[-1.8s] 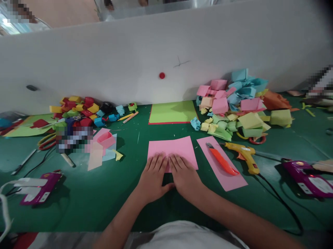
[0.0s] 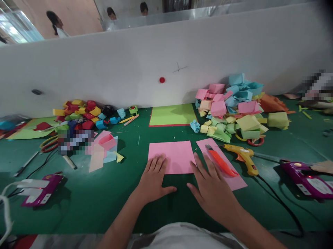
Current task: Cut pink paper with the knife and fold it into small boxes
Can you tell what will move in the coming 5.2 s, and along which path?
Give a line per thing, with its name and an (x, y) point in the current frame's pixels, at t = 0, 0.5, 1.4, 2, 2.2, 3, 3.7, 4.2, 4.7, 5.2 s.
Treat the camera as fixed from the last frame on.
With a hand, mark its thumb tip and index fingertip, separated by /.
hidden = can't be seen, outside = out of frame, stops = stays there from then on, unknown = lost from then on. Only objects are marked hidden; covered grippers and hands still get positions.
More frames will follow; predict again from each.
pink paper sheet: (172, 157) (171, 158) (171, 157) (171, 156) (171, 156) (155, 158) (170, 174) (180, 176) (182, 175) (176, 169)
left hand: (176, 190)/(168, 160) (168, 183)/(164, 159) (176, 199)/(171, 173) (153, 173)/(149, 161) (154, 170)/(151, 159) (157, 177)/(158, 181) (167, 202)/(167, 202) (178, 210)/(175, 197) (173, 187)/(179, 180) (172, 166)/(178, 158)
right hand: (190, 181)/(190, 164) (173, 191)/(174, 168) (174, 191)/(173, 168) (174, 190)/(173, 166) (173, 191)/(173, 165) (191, 177)/(180, 175) (190, 169)/(184, 160) (218, 157)/(217, 144) (197, 183)/(188, 171) (222, 164)/(220, 153)

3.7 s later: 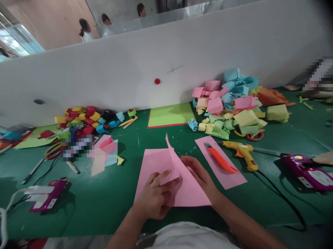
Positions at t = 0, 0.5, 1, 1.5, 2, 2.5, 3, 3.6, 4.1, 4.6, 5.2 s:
pink paper sheet: (169, 174) (178, 176) (181, 174) (175, 169) (176, 174) (176, 175) (178, 169) stops
orange utility knife: (221, 159) (221, 159) (221, 159) (213, 153) (219, 144) (220, 143) (225, 141) (185, 157) (162, 152) (160, 154) (160, 154)
left hand: (167, 201)/(168, 202) (178, 209)/(175, 197) (173, 187)/(178, 180) (172, 166)/(177, 158) (165, 160)/(170, 153) (158, 160)/(160, 147) (161, 160)/(160, 150) (163, 167)/(162, 149) (163, 169)/(163, 149) stops
right hand: (188, 168)/(182, 160) (214, 155)/(214, 142) (197, 182)/(187, 170) (221, 161)/(219, 151) (231, 155)/(227, 146) (230, 153)/(226, 150) (234, 152)/(240, 159) (198, 168)/(198, 164) (181, 161)/(179, 158) (180, 161)/(178, 158) (179, 162)/(177, 158)

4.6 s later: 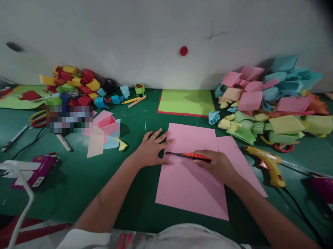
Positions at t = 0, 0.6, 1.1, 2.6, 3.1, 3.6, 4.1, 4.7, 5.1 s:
orange utility knife: (191, 156) (191, 157) (190, 156) (193, 156) (194, 156) (196, 157) (198, 156) (200, 156) (205, 156)
right hand: (194, 159)/(191, 154) (193, 160)/(189, 154) (193, 159)/(189, 154) (197, 159)/(191, 153) (197, 160)/(192, 153) (199, 160)/(195, 154) (201, 159)/(197, 153) (204, 159)/(200, 153) (208, 159)/(204, 154)

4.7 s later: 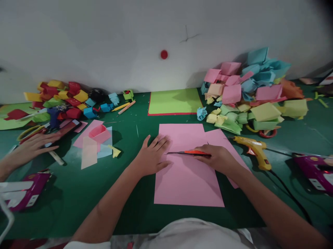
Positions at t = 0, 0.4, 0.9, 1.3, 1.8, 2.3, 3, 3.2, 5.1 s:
orange utility knife: (192, 153) (196, 152) (199, 152) (203, 152) (207, 152) (212, 153) (217, 153) (219, 153) (248, 156)
right hand: (196, 155)/(192, 150) (200, 155)/(196, 150) (204, 154)/(199, 149) (207, 154)/(203, 149) (211, 154)/(207, 149) (215, 155)/(212, 150) (221, 157)/(217, 151) (221, 157)/(218, 151) (251, 159)/(243, 155)

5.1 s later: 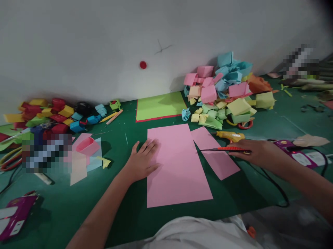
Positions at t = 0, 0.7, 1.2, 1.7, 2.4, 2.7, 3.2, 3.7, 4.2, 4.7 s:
pink paper sheet: hidden (167, 183) (161, 188) (162, 188) (166, 189) (167, 189) (169, 189) (170, 184) (169, 181) (169, 181)
pink paper half sheet: hidden (160, 139) (153, 139) (152, 139) (155, 142) (155, 142) (157, 144) (163, 147) (163, 146) (181, 152)
orange utility knife: (229, 149) (227, 146) (226, 143) (224, 145) (222, 148) (223, 148) (216, 154) (213, 159) stops

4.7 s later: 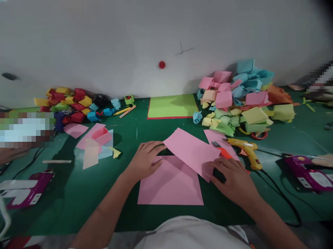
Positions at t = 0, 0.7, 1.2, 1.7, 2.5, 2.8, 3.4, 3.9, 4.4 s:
pink paper sheet: (171, 181) (171, 181) (171, 181) (171, 181) (173, 176) (174, 178) (175, 148) (182, 157) (174, 155)
pink paper half sheet: (191, 151) (215, 151) (227, 155) (227, 154) (216, 142) stops
orange utility knife: (226, 154) (243, 150) (243, 155) (243, 160) (227, 151) (231, 160) stops
left hand: (162, 159)/(166, 149) (188, 158)/(194, 156) (199, 163)/(205, 157) (209, 154)/(215, 151) (175, 164)/(174, 147) (175, 164)/(171, 154) (161, 145)/(158, 139) (167, 145)/(167, 145) (157, 140)/(158, 139)
right hand: (210, 172)/(208, 164) (236, 159)/(241, 147) unknown

